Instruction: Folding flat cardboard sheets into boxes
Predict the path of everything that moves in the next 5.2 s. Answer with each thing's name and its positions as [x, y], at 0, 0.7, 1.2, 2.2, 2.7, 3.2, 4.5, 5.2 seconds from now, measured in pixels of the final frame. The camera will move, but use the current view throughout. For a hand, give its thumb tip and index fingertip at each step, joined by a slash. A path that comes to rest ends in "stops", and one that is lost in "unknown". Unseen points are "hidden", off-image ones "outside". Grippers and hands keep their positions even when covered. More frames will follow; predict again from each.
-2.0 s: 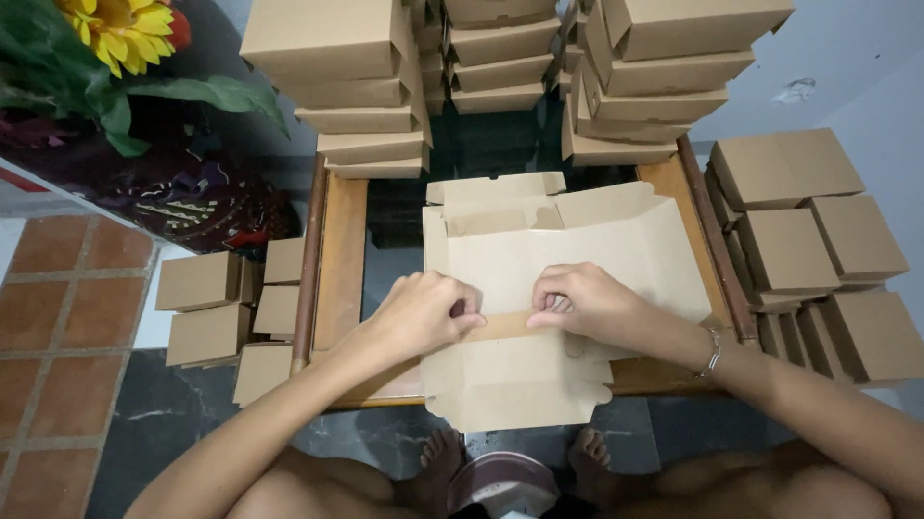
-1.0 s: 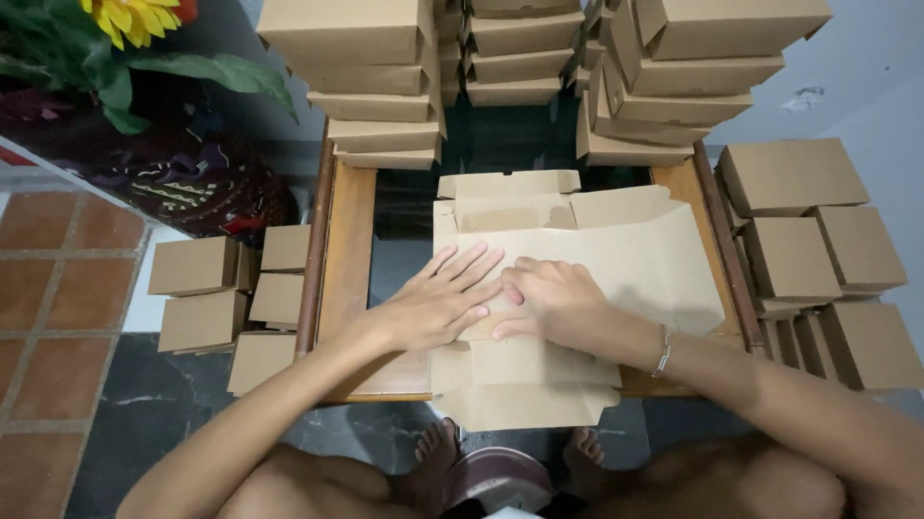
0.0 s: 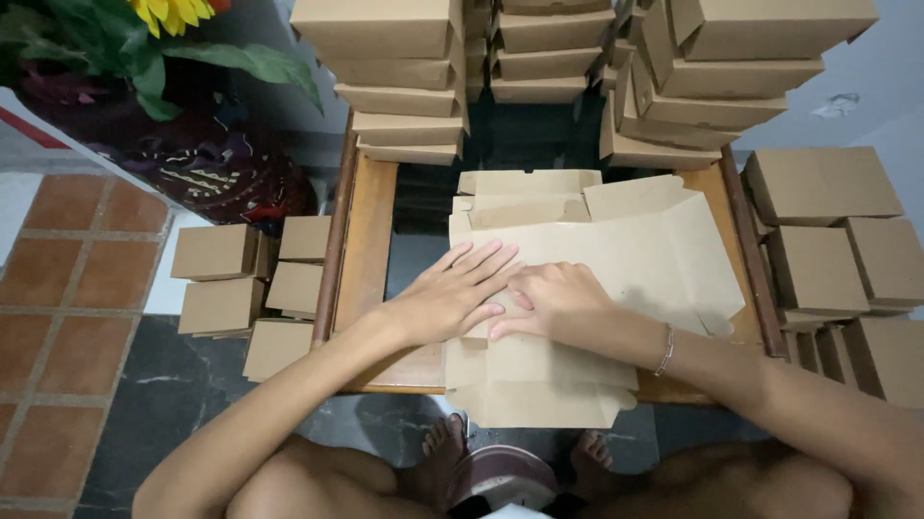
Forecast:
flat brown cardboard box blank: [592, 264] [592, 266] [592, 270] [539, 276] [542, 274] [541, 274] [541, 275] [540, 287]
left hand: [502, 311]/[518, 269] [504, 314]/[523, 268] [531, 336]/[536, 303] [524, 348]/[521, 328] [550, 338]/[549, 259] [541, 324]/[547, 261] [533, 314]/[545, 264] [546, 352]/[542, 336]
right hand: [495, 339]/[534, 308] [565, 334]/[607, 302] [598, 362]/[607, 328] [556, 340]/[557, 334] [551, 317]/[564, 323] [550, 327]/[572, 319] [567, 327]/[608, 308] [630, 388]/[615, 322]

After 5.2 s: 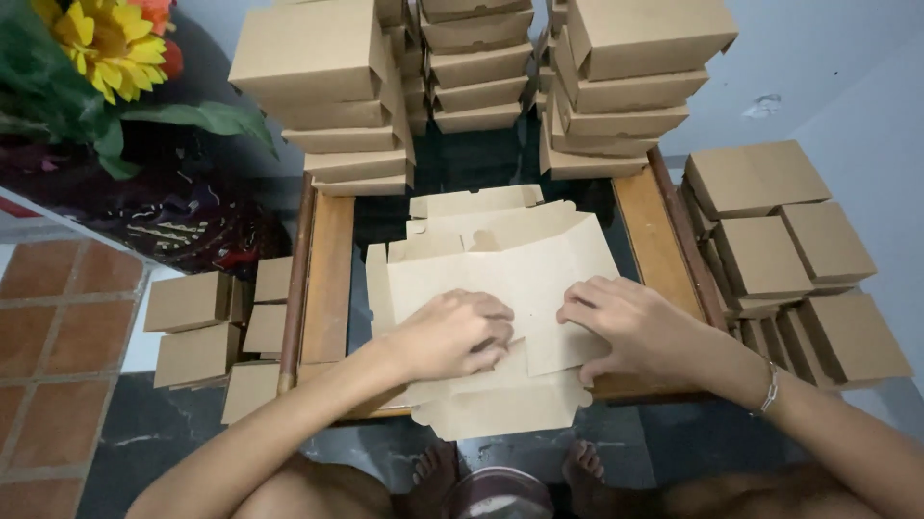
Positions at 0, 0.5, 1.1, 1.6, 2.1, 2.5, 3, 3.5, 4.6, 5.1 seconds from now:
flat brown cardboard box blank: [491, 297] [441, 292] [438, 292] stops
left hand: [502, 358]/[499, 344] [439, 348]/[432, 344] [485, 362]/[472, 342] [478, 309]/[475, 323] [472, 306]/[478, 297] [467, 312]/[469, 282] [464, 313]/[469, 280] [465, 310]/[466, 282] [463, 312]/[463, 282] [476, 319]/[470, 315]
right hand: [584, 384]/[563, 322] [544, 371]/[536, 325] [536, 354]/[534, 329] [533, 314]/[543, 322] [526, 309]/[553, 305] [523, 314]/[555, 296] [494, 321]/[528, 296] [461, 325]/[490, 305] [545, 322]/[581, 296] [544, 355]/[551, 321]

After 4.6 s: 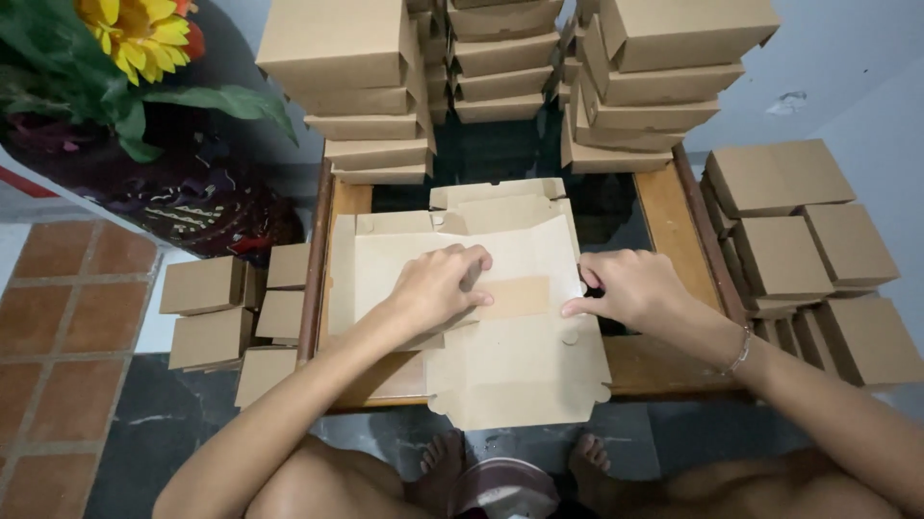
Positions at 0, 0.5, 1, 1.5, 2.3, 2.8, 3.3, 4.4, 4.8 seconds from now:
flat brown cardboard box blank: [461, 277] [455, 278] [428, 284] [425, 281] [426, 281] [423, 282] [424, 283] stops
left hand: [484, 302]/[485, 272] [498, 310]/[491, 305] [493, 309]/[494, 309] [510, 319]/[512, 321] [506, 323]/[538, 297] [508, 325]/[533, 280] [505, 327]/[528, 277] [504, 326]/[526, 279] [518, 362]/[512, 305]
right hand: [565, 315]/[602, 290] [565, 348]/[572, 314] [539, 342]/[541, 312] [542, 303]/[548, 309] [551, 309]/[586, 291] [516, 311]/[545, 285] [518, 314]/[550, 285] [558, 318]/[575, 271] [545, 337]/[551, 299]

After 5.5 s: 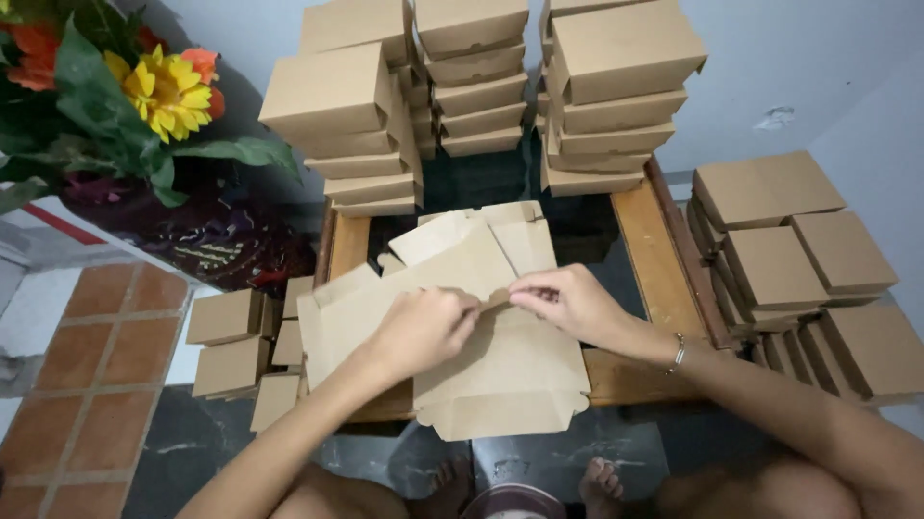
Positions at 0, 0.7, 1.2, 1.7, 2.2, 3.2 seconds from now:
flat brown cardboard box blank: [411, 307] [453, 316] [459, 318] [452, 325] [464, 323] [464, 322]
left hand: [477, 320]/[470, 325] [509, 253]/[517, 244] [492, 243]/[500, 238] [484, 245]/[492, 237] [493, 240]/[497, 229] [498, 237]/[502, 227]
right hand: [511, 303]/[506, 299] [515, 249]/[516, 225] [510, 249]/[508, 222] [498, 246]/[493, 219] [510, 234]/[500, 204] [518, 229]/[509, 195]

